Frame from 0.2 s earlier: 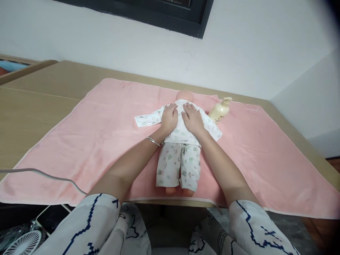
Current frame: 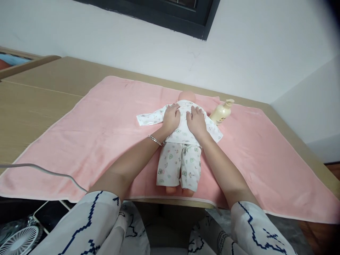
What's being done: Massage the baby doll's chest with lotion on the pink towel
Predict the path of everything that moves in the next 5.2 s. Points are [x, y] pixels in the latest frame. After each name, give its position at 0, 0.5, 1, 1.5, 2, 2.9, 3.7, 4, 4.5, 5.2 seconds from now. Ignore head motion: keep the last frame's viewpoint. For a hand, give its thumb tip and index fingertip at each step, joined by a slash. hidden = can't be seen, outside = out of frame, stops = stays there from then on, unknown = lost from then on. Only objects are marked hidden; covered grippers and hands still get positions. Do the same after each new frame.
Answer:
left hand: [177, 110]/[182, 107] [177, 112]/[183, 107] [182, 111]/[182, 108] [180, 110]/[181, 109] [181, 111]/[181, 111] [183, 113]/[181, 117] [184, 110]/[181, 113] [180, 109]/[179, 112] [181, 110]/[179, 111] [186, 113]/[181, 112]
right hand: [188, 113]/[191, 106] [189, 112]/[190, 105] [189, 113]/[190, 106] [188, 114]/[186, 113] [187, 115]/[186, 116] [188, 111]/[191, 109] stops

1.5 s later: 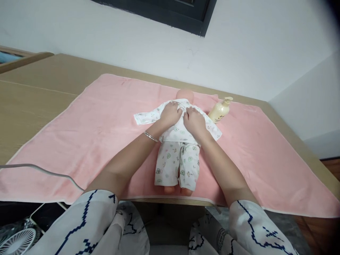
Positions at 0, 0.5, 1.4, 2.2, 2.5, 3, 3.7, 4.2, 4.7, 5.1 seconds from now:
left hand: [179, 109]/[179, 108] [179, 109]/[179, 109] [182, 111]/[179, 116] [182, 108]/[179, 112] [179, 107]/[177, 110] [179, 108]/[178, 110] [184, 111]/[179, 111] [183, 109]/[178, 110] [181, 109]/[181, 106] [183, 109]/[183, 110]

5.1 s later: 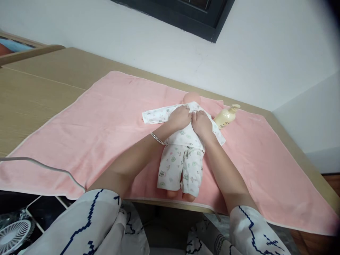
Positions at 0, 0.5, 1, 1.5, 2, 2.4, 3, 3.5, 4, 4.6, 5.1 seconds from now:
left hand: [189, 113]/[189, 113] [189, 114]/[184, 117] [189, 113]/[183, 110] [189, 113]/[183, 110] [189, 113]/[184, 110] [189, 113]/[183, 109] [188, 113]/[183, 109] [186, 112]/[182, 106] [185, 112]/[184, 107] stops

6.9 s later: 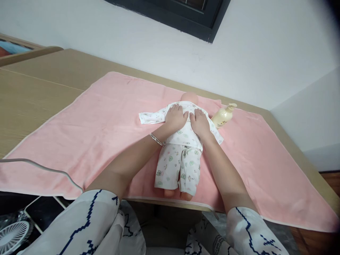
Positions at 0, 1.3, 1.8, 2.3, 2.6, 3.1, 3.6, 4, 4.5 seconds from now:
left hand: [187, 111]/[182, 108] [185, 112]/[183, 107] [185, 112]/[184, 107] [186, 112]/[189, 111] [189, 117]/[191, 113] [184, 112]/[187, 107] [182, 108]/[181, 105] [181, 109]/[182, 108] [181, 111]/[180, 108]
right hand: [191, 113]/[191, 112] [190, 116]/[187, 117] [188, 117]/[185, 113] [190, 117]/[185, 113] [193, 113]/[189, 112] [190, 114]/[186, 108] [191, 113]/[191, 104] [189, 115]/[191, 103] [188, 116]/[188, 106]

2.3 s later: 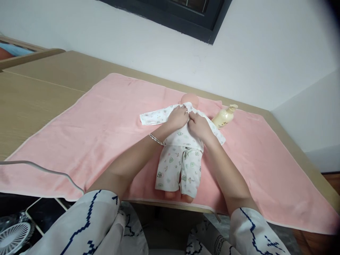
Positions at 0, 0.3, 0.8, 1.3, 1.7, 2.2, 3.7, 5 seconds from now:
left hand: [186, 113]/[190, 112] [190, 118]/[191, 114] [185, 113]/[187, 108] [183, 109]/[182, 106] [182, 110]/[182, 109] [182, 112]/[180, 109] [215, 93]/[223, 97] [163, 78]/[175, 80]
right hand: [191, 118]/[185, 114] [194, 115]/[189, 114] [190, 116]/[187, 109] [191, 114]/[191, 105] [189, 116]/[191, 104] [189, 117]/[188, 107] [230, 109]/[226, 98] [226, 106]/[222, 108]

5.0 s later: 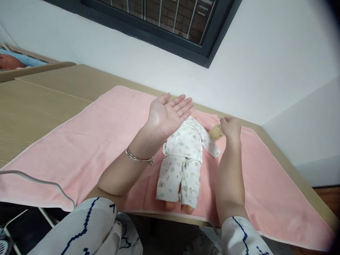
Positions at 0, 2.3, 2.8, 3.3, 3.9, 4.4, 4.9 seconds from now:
left hand: [169, 96]/[179, 97] [179, 130]/[211, 96] [184, 106]/[186, 104] [184, 122]/[184, 120] [184, 122]/[183, 121] [182, 125]/[183, 121] [186, 128]/[186, 122]
right hand: [222, 121]/[218, 122] [146, 238]/[196, 171] [206, 120]/[203, 109] [186, 127]/[190, 120] [187, 130]/[190, 123] [184, 133]/[185, 124] [192, 126]/[194, 122]

